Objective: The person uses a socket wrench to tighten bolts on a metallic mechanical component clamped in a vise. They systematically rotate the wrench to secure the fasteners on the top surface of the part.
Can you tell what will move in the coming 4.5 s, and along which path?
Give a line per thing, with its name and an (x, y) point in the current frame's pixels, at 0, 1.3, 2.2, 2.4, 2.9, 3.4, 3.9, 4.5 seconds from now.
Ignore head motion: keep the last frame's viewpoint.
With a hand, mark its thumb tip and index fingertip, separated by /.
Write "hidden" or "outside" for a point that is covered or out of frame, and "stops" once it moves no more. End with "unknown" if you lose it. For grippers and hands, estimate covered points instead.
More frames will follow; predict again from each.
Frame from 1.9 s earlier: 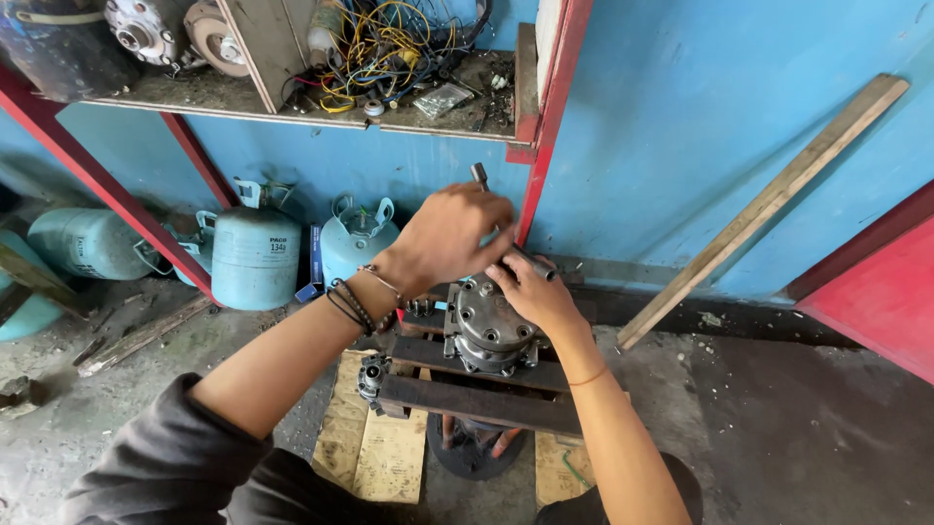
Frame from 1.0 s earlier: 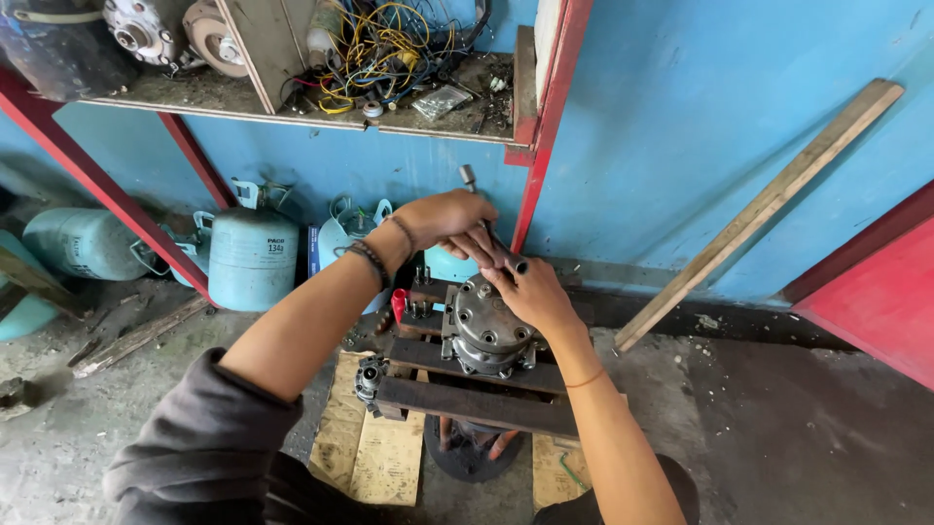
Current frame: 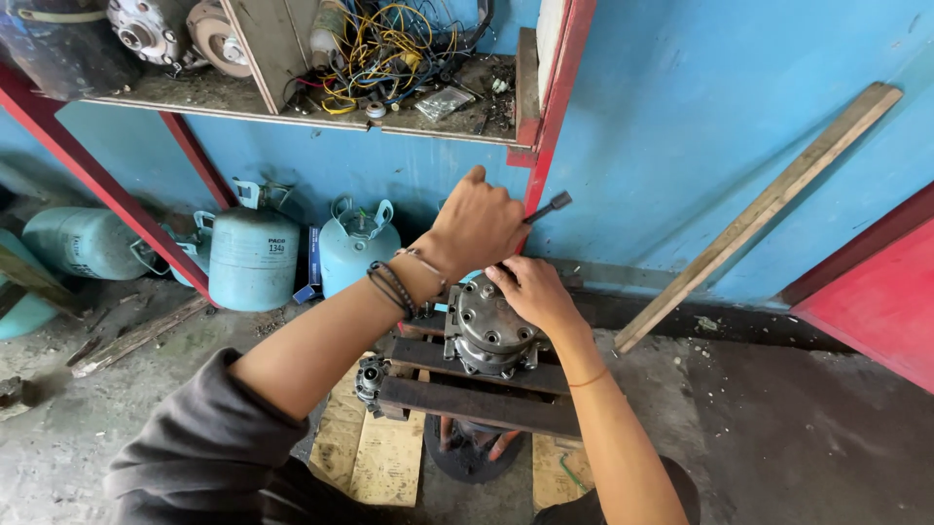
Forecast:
left hand: (526, 227)/(497, 226) (508, 231)/(494, 230) (501, 244)/(514, 231) (511, 239)/(494, 232) (500, 225)/(508, 242) (503, 232)/(530, 187) (508, 220)/(500, 204) (485, 220)/(477, 146)
right hand: (485, 269)/(498, 282) (487, 271)/(504, 289) (488, 268)/(500, 274) (483, 269)/(493, 277) (490, 264)/(492, 266) (488, 270)/(502, 274) (486, 268)/(499, 279) (479, 269)/(482, 271)

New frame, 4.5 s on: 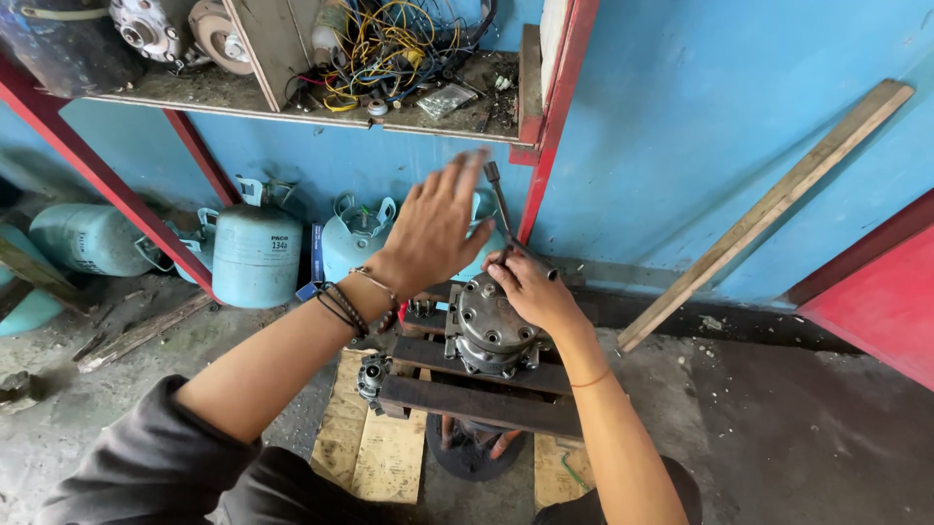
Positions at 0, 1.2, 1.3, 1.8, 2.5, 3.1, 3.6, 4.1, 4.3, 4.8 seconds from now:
left hand: (488, 220)/(480, 146) (492, 214)/(499, 164) (503, 230)/(535, 202) (510, 232)/(482, 230) (507, 222)/(482, 232) (515, 234)/(493, 233) (499, 218)/(478, 211) (511, 238)/(528, 222) (497, 243)/(511, 228) (502, 222)/(508, 199)
right hand: (482, 269)/(484, 271) (491, 265)/(483, 263) (489, 266)/(489, 265) (488, 270)/(495, 272) (488, 269)/(495, 273) (485, 270)/(500, 284) (483, 267)/(492, 272) (491, 266)/(497, 269) (487, 269)/(494, 264) (485, 268)/(488, 271)

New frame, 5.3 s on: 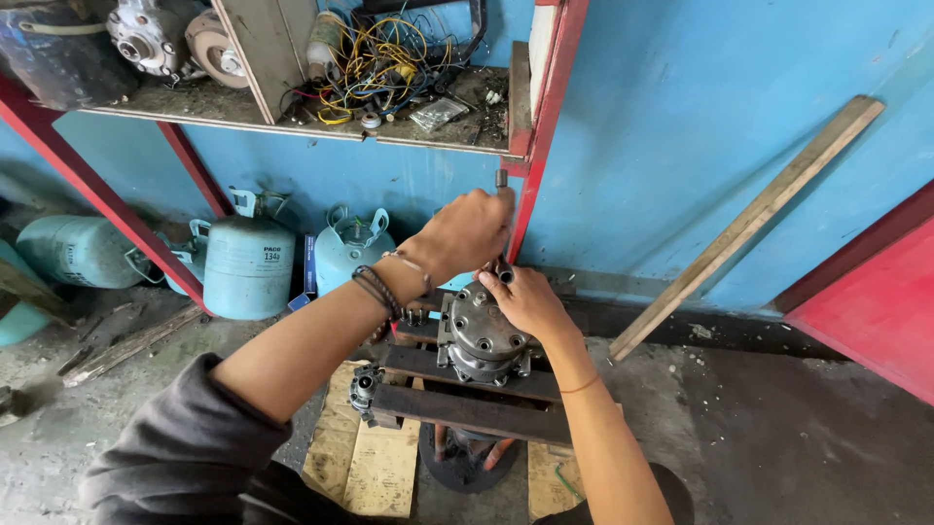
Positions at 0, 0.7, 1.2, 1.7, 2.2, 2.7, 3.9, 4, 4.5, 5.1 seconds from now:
left hand: (500, 230)/(499, 217) (503, 240)/(477, 233) (496, 217)/(503, 193) (503, 250)/(494, 232) (511, 230)/(500, 247) (497, 241)/(511, 228) (497, 245)/(506, 232) (503, 242)/(496, 229) (514, 233)/(501, 252) (505, 240)/(504, 235)
right hand: (478, 273)/(492, 291) (479, 272)/(482, 277) (480, 272)/(488, 275) (474, 273)/(490, 287) (481, 271)/(491, 283) stops

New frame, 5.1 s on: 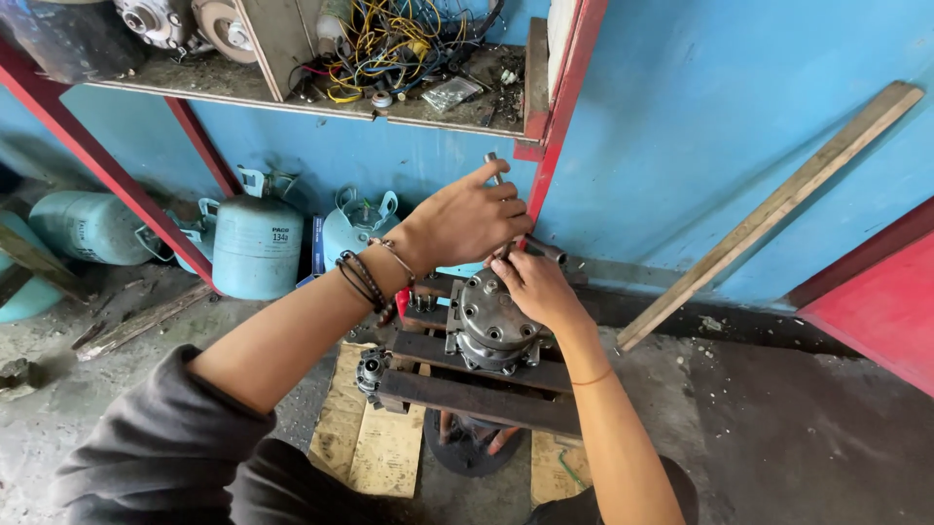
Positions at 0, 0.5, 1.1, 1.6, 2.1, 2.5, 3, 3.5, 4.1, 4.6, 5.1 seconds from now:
left hand: (515, 228)/(514, 223) (517, 205)/(510, 189) (535, 231)/(517, 217) (508, 204)/(511, 223) (524, 230)/(504, 228) (519, 211)/(517, 234) (505, 227)/(514, 193) (520, 212)/(513, 218) (507, 243)/(507, 223) (521, 214)/(513, 232) (498, 237)/(526, 215)

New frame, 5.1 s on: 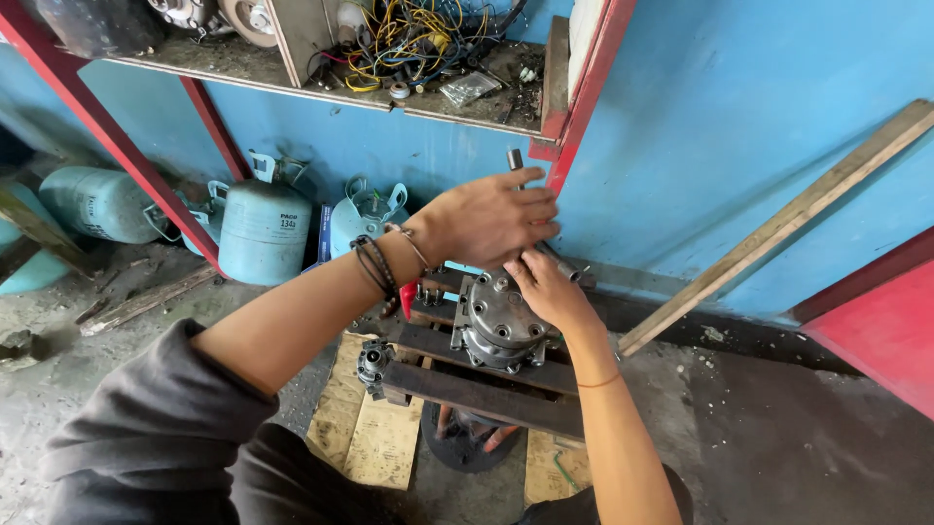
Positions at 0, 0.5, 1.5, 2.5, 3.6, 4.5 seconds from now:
left hand: (519, 240)/(550, 221) (535, 223)/(518, 245) (537, 215)/(528, 216) (528, 216)/(535, 186) (534, 220)/(521, 226) (537, 221)/(528, 219)

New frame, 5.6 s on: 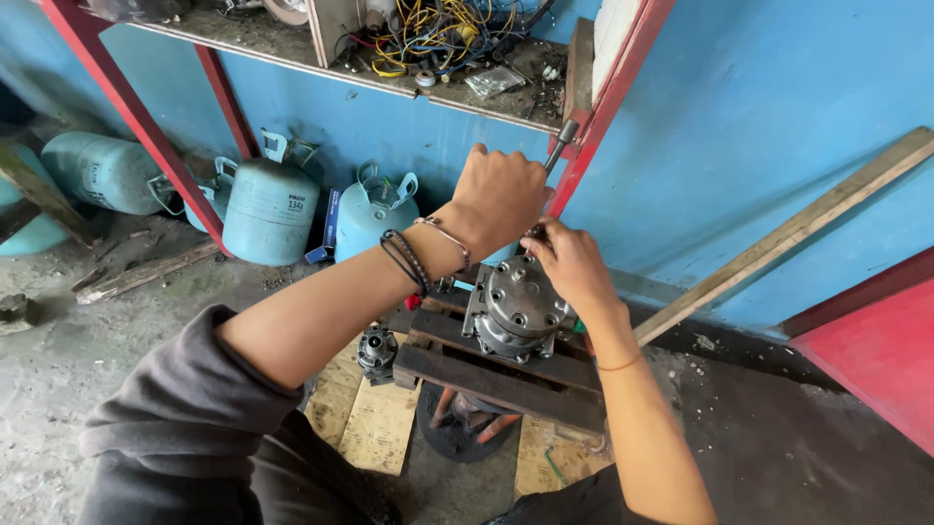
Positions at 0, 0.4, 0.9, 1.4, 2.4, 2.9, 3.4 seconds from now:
Y-shaped metal socket wrench: (533, 191) (478, 197) (386, 255) (359, 335) (355, 393) (350, 386) (348, 379)
dark metal bolt: hidden hidden (497, 240) (479, 241) (472, 251) (468, 255) (466, 256)
left hand: (539, 193)/(520, 192) (488, 189)/(465, 193) (381, 235)/(401, 257) (344, 323)/(367, 334) (341, 379)/(360, 388) (334, 374)/(356, 384) (334, 368)/(359, 376)
right hand: (526, 242)/(535, 232) (507, 244)/(510, 225) (490, 250)/(485, 241) (474, 256)/(472, 252) (488, 261)/(485, 256) (481, 273)/(484, 265) (489, 227)/(494, 209)

